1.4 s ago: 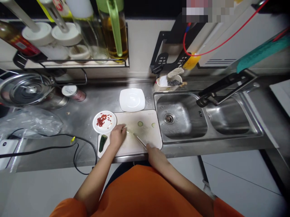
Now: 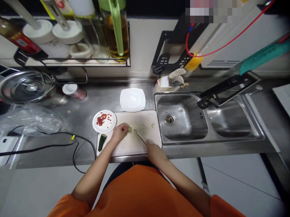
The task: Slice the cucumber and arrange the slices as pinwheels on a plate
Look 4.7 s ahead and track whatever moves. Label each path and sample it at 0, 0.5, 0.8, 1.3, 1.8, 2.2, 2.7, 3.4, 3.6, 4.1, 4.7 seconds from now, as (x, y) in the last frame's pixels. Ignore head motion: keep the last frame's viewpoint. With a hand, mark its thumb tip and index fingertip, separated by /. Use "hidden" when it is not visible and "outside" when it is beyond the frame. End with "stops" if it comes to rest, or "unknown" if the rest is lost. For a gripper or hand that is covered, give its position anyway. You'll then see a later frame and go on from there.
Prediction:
black-handled kitchen knife: (142, 139) (139, 139) (136, 140) (136, 139) (136, 139) (138, 142) (140, 144) (144, 138) (153, 130) (155, 127) (155, 138)
thin cucumber slice: (130, 129) (129, 130) (129, 130) (129, 130) (129, 130) (129, 130) (126, 129) (119, 130) stops
left hand: (128, 129)/(129, 128) (127, 133)/(129, 128) (127, 133)/(129, 128) (127, 132)/(129, 128) (127, 132)/(129, 129) (127, 132)/(129, 128) (124, 130)/(124, 131) (120, 134)/(121, 132) (126, 140)/(129, 136) (127, 142)/(130, 139) (127, 141)/(130, 138)
right hand: (153, 150)/(147, 145) (149, 149)/(145, 145) (145, 148)/(141, 145) (144, 148)/(140, 145) (144, 148)/(140, 144) (148, 152)/(143, 148) (151, 154)/(145, 148) (150, 150)/(147, 141) (155, 145)/(154, 135) (156, 140)/(156, 130) (152, 116)/(151, 113)

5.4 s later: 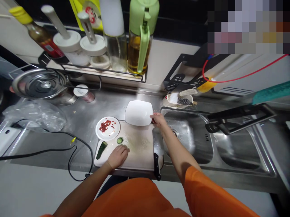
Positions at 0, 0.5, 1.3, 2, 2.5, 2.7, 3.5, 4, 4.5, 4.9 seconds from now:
white square plate: (139, 113) (138, 133) stops
thin cucumber slice: (120, 140) (120, 140) (119, 140) (119, 140) (126, 142) (133, 138) (140, 129) (140, 123) stops
left hand: (127, 153)/(130, 151) (127, 153)/(129, 151) (118, 147)/(120, 143) (118, 143)/(118, 142) (124, 142)/(124, 142) (132, 138)/(132, 138) (140, 128)/(139, 126) (137, 119)/(139, 120) (138, 119)/(138, 119) (138, 124)/(140, 122)
right hand: (150, 116)/(152, 115) (150, 134)/(151, 136) (151, 137)/(151, 136) (141, 148)/(139, 148) (133, 143)/(132, 139) (135, 138)/(134, 138) (143, 130)/(142, 131) (142, 123)/(143, 123) (142, 123)/(142, 122) (142, 130)/(140, 126)

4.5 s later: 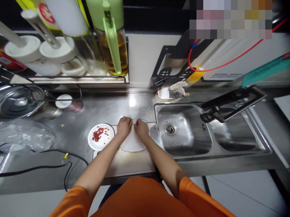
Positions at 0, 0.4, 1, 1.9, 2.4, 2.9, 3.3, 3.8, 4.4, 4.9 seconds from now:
thin cucumber slice: hidden hidden hidden (115, 147) (116, 147) (116, 147) (126, 143) (132, 136) (134, 124) (133, 124)
left hand: (131, 121)/(131, 121) (132, 126)/(134, 124) (132, 128)/(134, 123) (110, 145)/(112, 142) (114, 149)/(114, 145) (114, 151)/(114, 150) (125, 142)/(125, 142) (131, 136)/(131, 133) (131, 124)/(131, 123) (130, 125)/(130, 124)
right hand: (137, 124)/(136, 124) (137, 132)/(134, 128) (137, 133)/(133, 127) (138, 142)/(136, 137) (138, 148)/(136, 144) (133, 148)/(130, 147) (128, 141)/(127, 142) (134, 135)/(133, 136) (136, 121)/(136, 122) (136, 121)/(135, 122)

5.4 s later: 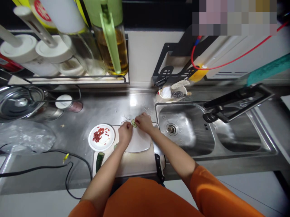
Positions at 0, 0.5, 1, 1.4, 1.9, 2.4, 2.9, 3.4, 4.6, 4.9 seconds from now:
thin cucumber slice: hidden hidden hidden hidden hidden hidden hidden (116, 147) (120, 147) (126, 147)
left hand: (130, 125)/(131, 124) (132, 126)/(133, 125) (133, 126)/(133, 126) (131, 126)/(133, 125) (130, 125)/(133, 124) (129, 126)/(132, 124) (119, 132)/(121, 129) (114, 150)/(114, 146) (119, 148)/(119, 147) (125, 143)/(128, 144)
right hand: (136, 121)/(136, 122) (136, 121)/(136, 122) (136, 121)/(136, 122) (136, 121)/(136, 122) (137, 121)/(137, 122) (138, 122)/(137, 122) (141, 129)/(139, 129) (139, 145)/(138, 146) (122, 145)/(122, 147) (129, 147)/(128, 148)

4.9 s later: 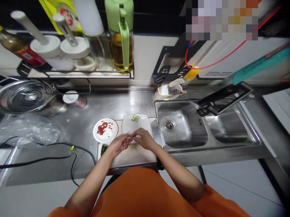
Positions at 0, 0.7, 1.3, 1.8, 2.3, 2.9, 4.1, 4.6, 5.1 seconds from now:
thin cucumber slice: (130, 137) (144, 129) (145, 128) stops
thin cucumber slice: hidden (120, 139) (120, 139) (120, 139) (120, 139) hidden (120, 139) (130, 141) (142, 137)
left hand: (128, 134)/(131, 136) (142, 130)/(141, 130) (142, 128)/(143, 129) (143, 129)/(144, 129) (143, 129)/(144, 129) (121, 138)/(123, 136) (117, 142)/(119, 141) (127, 140)/(127, 139) (142, 135)/(141, 133)
right hand: (133, 137)/(131, 138) (148, 127)/(147, 128) (147, 124)/(147, 126) (150, 133)/(148, 127) (151, 133)/(148, 126) (147, 137)/(145, 131) (136, 141)/(134, 140) (132, 138)/(130, 139) (146, 137)/(144, 137)

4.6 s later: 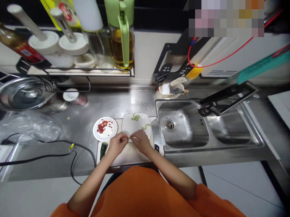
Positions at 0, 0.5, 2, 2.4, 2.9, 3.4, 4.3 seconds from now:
thin cucumber slice: (130, 140) (142, 137) (146, 126) stops
left hand: (127, 139)/(127, 138) (142, 134)/(141, 132) (144, 125)/(145, 124) (144, 125)/(145, 124) (144, 124)/(145, 124) (132, 127)/(133, 125) (117, 141)/(117, 139)
right hand: (132, 137)/(130, 138) (146, 136)/(144, 136) (149, 127)/(149, 128) (150, 127)/(149, 129) (149, 129)/(149, 131) (150, 132)/(148, 133) (141, 141)/(141, 142)

